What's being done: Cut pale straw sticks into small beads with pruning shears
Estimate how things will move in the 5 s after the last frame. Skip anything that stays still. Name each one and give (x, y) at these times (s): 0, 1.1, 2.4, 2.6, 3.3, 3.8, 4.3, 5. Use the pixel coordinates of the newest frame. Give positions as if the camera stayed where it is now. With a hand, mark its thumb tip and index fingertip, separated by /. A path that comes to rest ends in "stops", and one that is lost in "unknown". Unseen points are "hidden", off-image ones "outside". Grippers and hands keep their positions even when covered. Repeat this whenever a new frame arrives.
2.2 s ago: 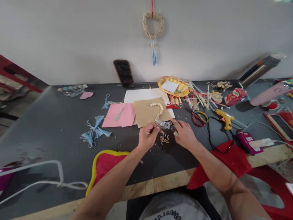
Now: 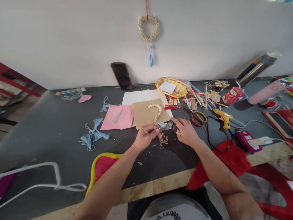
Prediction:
pruning shears with red and black handles: (171, 126) (171, 128) (174, 121) (179, 117) (180, 123) stops
short pale straw stick: (159, 130) (161, 134) (166, 140) (163, 134) (143, 122) (126, 122) (128, 122) (129, 124)
left hand: (161, 129)/(160, 134) (161, 134)/(161, 137) (166, 142)/(164, 146) (163, 136)/(162, 140) (145, 122)/(146, 126) (126, 123)/(131, 126) stops
right hand: (176, 130)/(171, 119) (178, 130)/(170, 121) (178, 125)/(175, 116) (178, 123)/(181, 112) (172, 125)/(169, 118) (115, 100)/(111, 97) (109, 100)/(109, 96) (110, 89)/(110, 90)

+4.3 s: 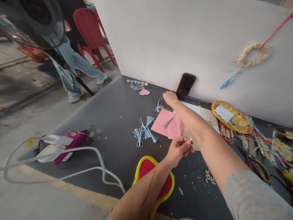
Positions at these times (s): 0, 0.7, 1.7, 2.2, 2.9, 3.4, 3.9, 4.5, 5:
short pale straw stick: (191, 139) (192, 142) (193, 143) (196, 143) (197, 145) (233, 172) (221, 161) (227, 170) (229, 175)
left hand: (192, 141)/(192, 145) (195, 144)/(192, 146) (200, 148)/(194, 147) (200, 146)/(195, 146) (202, 149)/(197, 149) (238, 177)/(230, 174) (226, 166)/(220, 158) (231, 174)/(226, 170) (233, 179)/(228, 178)
right hand: (162, 101)/(163, 97) (179, 96)/(177, 97) (232, 170)/(229, 169) (226, 172)/(221, 171) (220, 173)/(208, 169) (245, 164)/(241, 162) (221, 172)/(213, 169) (231, 171)/(230, 171) (231, 175)/(230, 172)

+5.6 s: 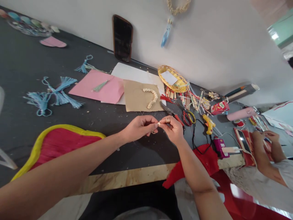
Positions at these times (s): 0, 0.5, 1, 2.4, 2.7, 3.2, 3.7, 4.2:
pruning shears with red and black handles: (174, 116) (174, 116) (174, 116) (174, 116) (174, 116) (187, 105) (163, 112) (158, 113)
short pale straw stick: (158, 123) (158, 125) (159, 124) (155, 120) (154, 116) (151, 111) (148, 107) (148, 110)
left hand: (160, 125)/(158, 128) (160, 126)/(158, 130) (160, 126)/(158, 128) (156, 120)/(153, 125) (155, 118)/(151, 121) (153, 113)/(148, 117) (150, 109)/(146, 113) (152, 112)/(147, 116)
right hand: (160, 124)/(160, 124) (159, 126)/(157, 124) (160, 125)/(158, 123) (165, 120)/(162, 117) (170, 121)/(173, 121) (180, 114)/(182, 112) (171, 126)/(164, 118) (168, 126)/(163, 119)

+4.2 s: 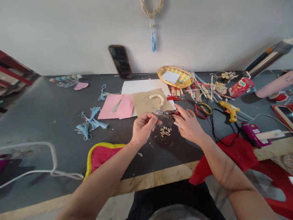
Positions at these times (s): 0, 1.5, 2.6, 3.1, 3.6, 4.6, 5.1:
pruning shears with red and black handles: (168, 114) (168, 121) (169, 117) stops
short pale straw stick: (155, 116) (158, 124) (160, 120) (160, 122) (159, 119) (160, 123) (159, 120)
left hand: (158, 116)/(155, 120) (164, 125)/(163, 127) (162, 121)/(161, 124) (162, 124)/(161, 127) (162, 120)/(159, 123) (162, 126)/(161, 128) (162, 121)/(160, 126)
right hand: (180, 124)/(173, 118) (177, 125)/(169, 112) (178, 124)/(171, 112) (178, 123)/(171, 112) (179, 121)/(173, 110) (179, 124)/(170, 113) (179, 123)/(171, 111)

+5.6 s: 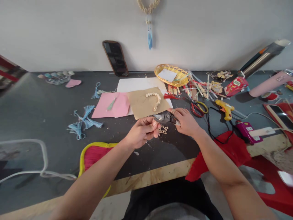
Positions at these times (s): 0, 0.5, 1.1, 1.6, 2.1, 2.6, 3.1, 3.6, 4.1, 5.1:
pruning shears with red and black handles: (167, 117) (166, 119) (166, 117) (167, 121) (167, 115) (167, 118) (168, 120) (166, 114) (166, 116) (185, 105)
short pale straw stick: (158, 123) (157, 125) (155, 119) (161, 124) (154, 117) (155, 122) (160, 126) (154, 116) (153, 118) (156, 117)
left hand: (159, 124)/(158, 128) (157, 125)/(157, 130) (159, 120)/(158, 126) (162, 128)/(160, 133) (158, 118)/(159, 124) (159, 122)/(158, 126) (160, 128)/(160, 132) (157, 117)/(156, 121) (159, 121)/(155, 126) (156, 120)/(158, 121)
right hand: (175, 121)/(167, 110) (174, 122)/(166, 113) (176, 120)/(167, 110) (175, 122)/(166, 111) (175, 119)/(169, 110) (174, 121)/(166, 111) (175, 122)/(166, 111) (174, 119)/(169, 110) (175, 120)/(167, 110) (183, 112)/(189, 101)

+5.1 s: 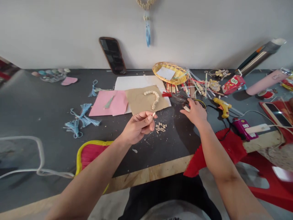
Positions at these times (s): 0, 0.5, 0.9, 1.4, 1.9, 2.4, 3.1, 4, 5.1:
pruning shears with red and black handles: (183, 103) (184, 107) (184, 107) (184, 107) (184, 107) (184, 107) (184, 107) (190, 94) (164, 112)
short pale straw stick: (154, 114) (158, 117) (159, 116) (162, 119) (164, 121) (162, 122) (157, 115) (152, 111) (150, 112)
left hand: (154, 117)/(156, 118) (159, 118)/(158, 121) (159, 118)/(159, 120) (163, 120)/(164, 121) (164, 123)/(165, 124) (164, 122)/(163, 124) (158, 115)/(157, 120) (153, 111)/(153, 117) (152, 113)/(153, 118)
right hand: (181, 110)/(187, 99) (170, 118)/(167, 118) (166, 125)/(166, 127) (166, 118)/(166, 120) (165, 121)/(166, 120) (166, 121)/(165, 121) (194, 106)/(196, 105) (191, 102)/(191, 105) (172, 120)/(167, 116)

